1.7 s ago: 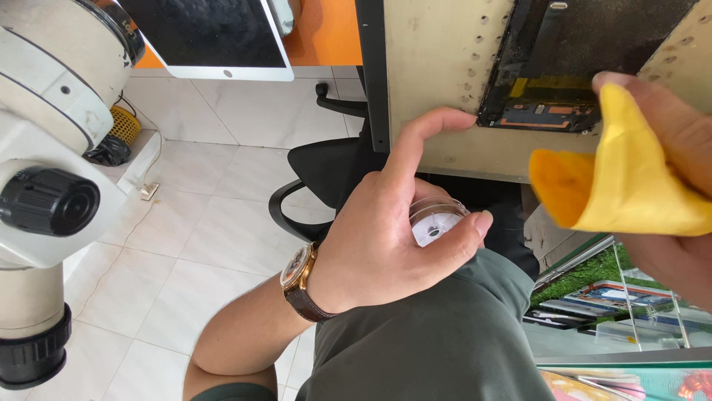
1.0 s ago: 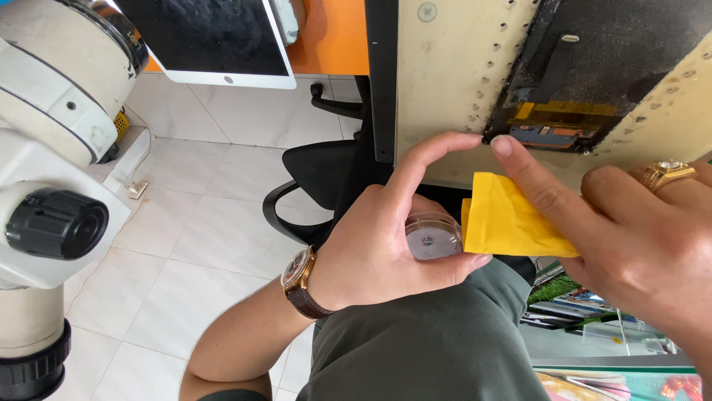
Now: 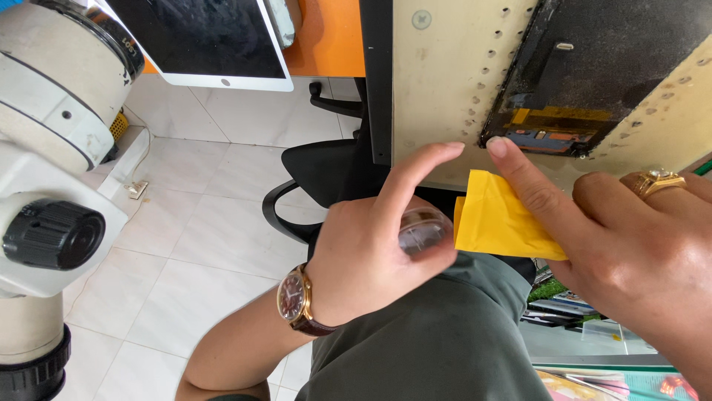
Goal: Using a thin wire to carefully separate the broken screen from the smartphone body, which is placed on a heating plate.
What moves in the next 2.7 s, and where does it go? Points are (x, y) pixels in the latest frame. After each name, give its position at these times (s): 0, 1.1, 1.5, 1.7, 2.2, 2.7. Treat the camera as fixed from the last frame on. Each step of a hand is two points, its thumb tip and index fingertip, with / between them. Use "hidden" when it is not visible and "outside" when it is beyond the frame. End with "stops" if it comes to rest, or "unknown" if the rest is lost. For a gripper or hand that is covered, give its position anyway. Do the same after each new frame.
small clear round wire spool: (424, 232) (413, 201) hidden hidden hidden hidden
left hand: (453, 242)/(454, 153) (428, 196)/(468, 165) (430, 213)/(464, 166) (435, 214)/(463, 166) (445, 207)/(464, 165) (445, 205)/(464, 165)
right hand: (601, 208)/(499, 147) (599, 211)/(496, 151) (601, 220)/(492, 148) (600, 221)/(492, 151) (588, 222)/(491, 151) (583, 215)/(491, 150)

